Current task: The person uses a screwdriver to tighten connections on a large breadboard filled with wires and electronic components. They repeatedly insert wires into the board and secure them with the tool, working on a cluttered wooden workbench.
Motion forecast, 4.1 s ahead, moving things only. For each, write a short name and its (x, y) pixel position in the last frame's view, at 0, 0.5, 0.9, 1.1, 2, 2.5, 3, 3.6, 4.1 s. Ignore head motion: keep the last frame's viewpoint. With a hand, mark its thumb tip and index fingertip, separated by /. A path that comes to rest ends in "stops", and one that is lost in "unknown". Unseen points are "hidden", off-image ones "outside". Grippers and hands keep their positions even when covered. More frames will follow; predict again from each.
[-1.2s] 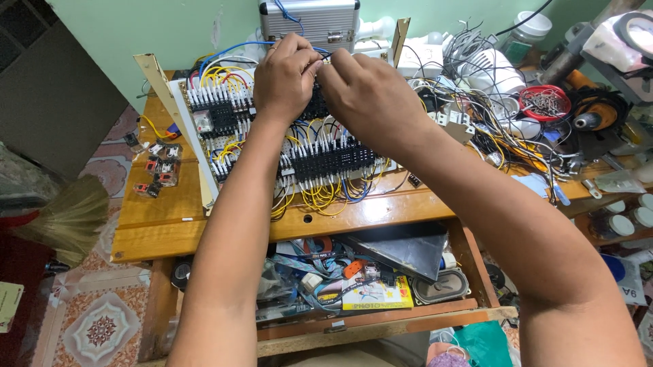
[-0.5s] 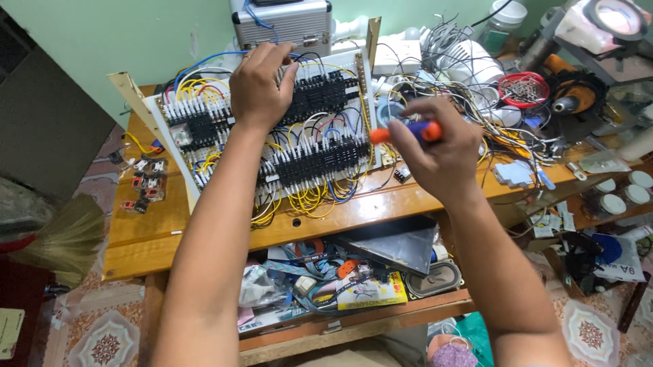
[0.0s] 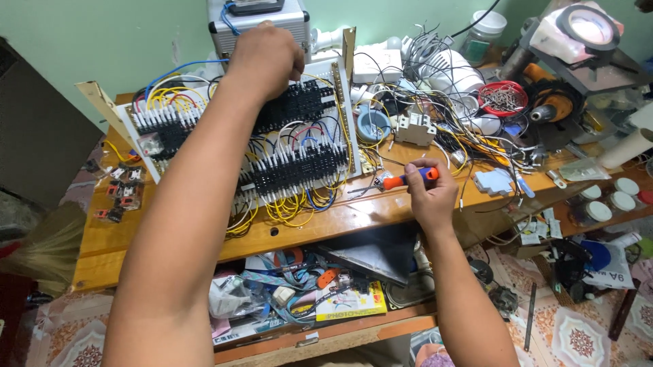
orange and blue screwdriver: (404, 179) (397, 183) (397, 184) (397, 184) (394, 184) stops
left hand: (284, 74)/(297, 75) (296, 70)/(306, 70) (287, 59)/(303, 64) (290, 59)/(302, 63) (314, 69)/(301, 69) (303, 68)/(300, 66) (288, 67)/(301, 68) (298, 58)/(300, 61) (302, 60)/(302, 66)
right hand: (409, 168)/(413, 167) (397, 172)/(401, 173) (397, 172)/(401, 174) (396, 173)/(400, 175) (392, 174)/(397, 176) stops

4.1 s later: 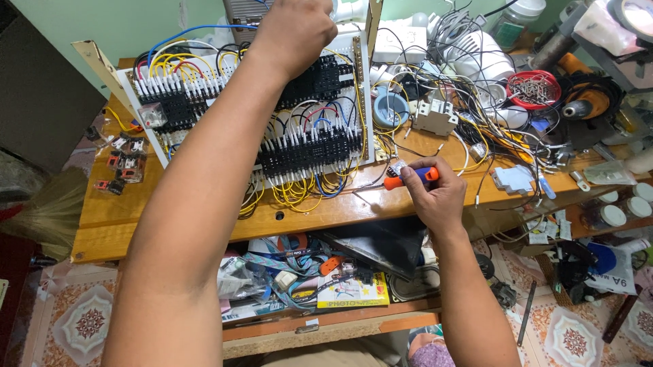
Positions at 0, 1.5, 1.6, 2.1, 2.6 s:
orange and blue screwdriver: (405, 179) (406, 180) (405, 180) (404, 180) (413, 158)
left hand: (318, 33)/(317, 40) (313, 35)/(316, 39) (305, 40)/(316, 40) (314, 41)/(326, 32) (315, 42)/(324, 34)
right hand: (405, 170)/(411, 171) (405, 171)/(411, 172) (405, 171)/(411, 171) (402, 172)/(410, 172) (418, 166)/(428, 155)

